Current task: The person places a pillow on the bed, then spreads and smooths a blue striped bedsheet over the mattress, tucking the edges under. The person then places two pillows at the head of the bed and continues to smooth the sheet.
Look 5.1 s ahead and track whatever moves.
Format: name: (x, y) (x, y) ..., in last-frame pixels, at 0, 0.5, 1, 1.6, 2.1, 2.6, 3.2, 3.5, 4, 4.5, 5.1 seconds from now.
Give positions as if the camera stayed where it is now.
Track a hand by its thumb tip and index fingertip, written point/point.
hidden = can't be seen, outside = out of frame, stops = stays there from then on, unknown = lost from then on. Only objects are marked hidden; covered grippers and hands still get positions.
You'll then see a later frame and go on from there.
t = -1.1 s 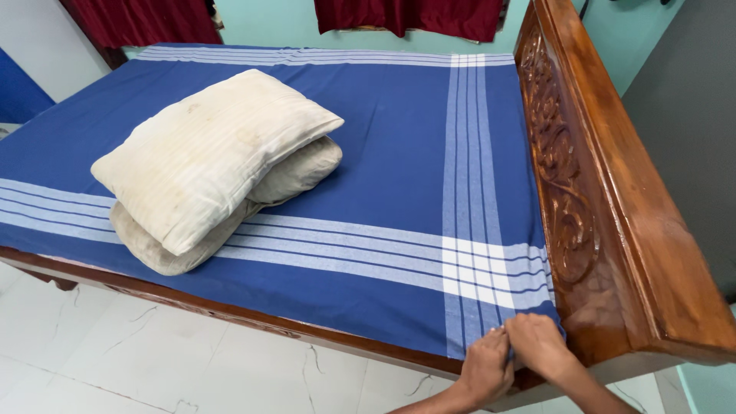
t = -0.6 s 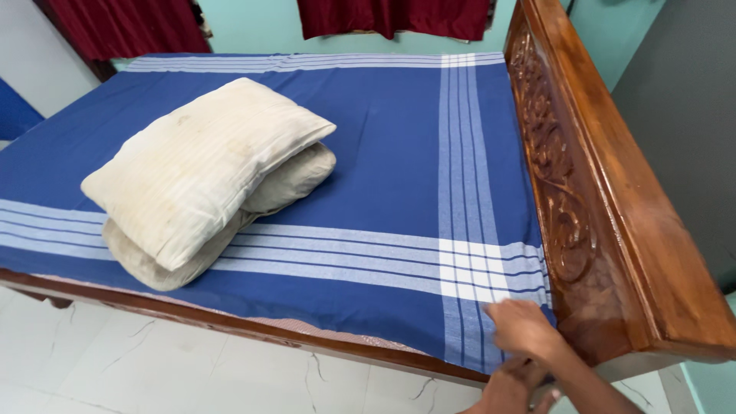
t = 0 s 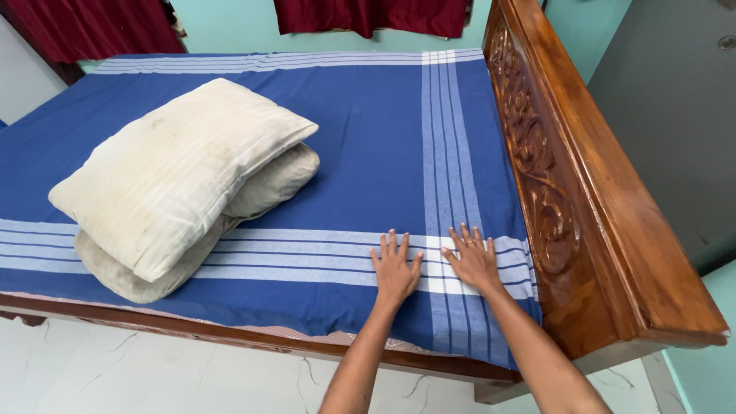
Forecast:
left hand: (421, 253)/(405, 233) (416, 262)/(402, 240) (411, 304)/(396, 277) (322, 310)/(290, 312) (307, 322)/(313, 323) (317, 324)/(326, 319) (302, 322)/(313, 318) (299, 328)/(314, 333) (299, 339)/(313, 339) (400, 340)/(399, 329) (453, 388)/(447, 392)
right hand: (443, 249)/(451, 227) (432, 243)/(450, 220) (417, 256)/(427, 233) (420, 258)/(428, 235) (418, 257)/(426, 235) (409, 266)/(417, 245) (384, 337)/(362, 312) (387, 332)/(364, 314) (383, 344)/(364, 326) (411, 312)/(398, 312) (435, 260)/(448, 240)

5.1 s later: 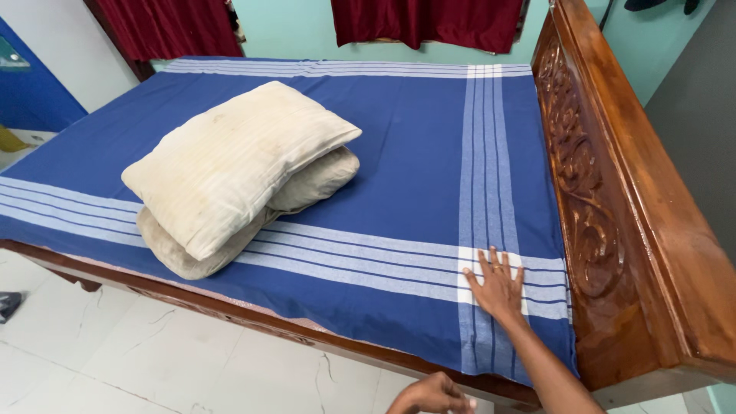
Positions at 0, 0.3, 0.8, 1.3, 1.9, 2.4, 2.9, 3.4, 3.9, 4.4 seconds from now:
left hand: (473, 401)/(466, 404) (428, 285)/(423, 276) (417, 262)/(401, 241) (417, 267)/(401, 244) (420, 269)/(405, 244) (409, 274)/(401, 247) (418, 284)/(405, 259) (462, 333)/(441, 300) (466, 293)/(441, 270) (487, 264)/(451, 257)
right hand: (465, 270)/(481, 250) (484, 270)/(507, 252) (490, 267)/(517, 251) (492, 270)/(517, 254) (492, 273)/(518, 257) (483, 276)/(506, 255) (475, 268)/(497, 248) (474, 335)/(492, 301) (473, 276)/(490, 251) (486, 230)/(484, 207)

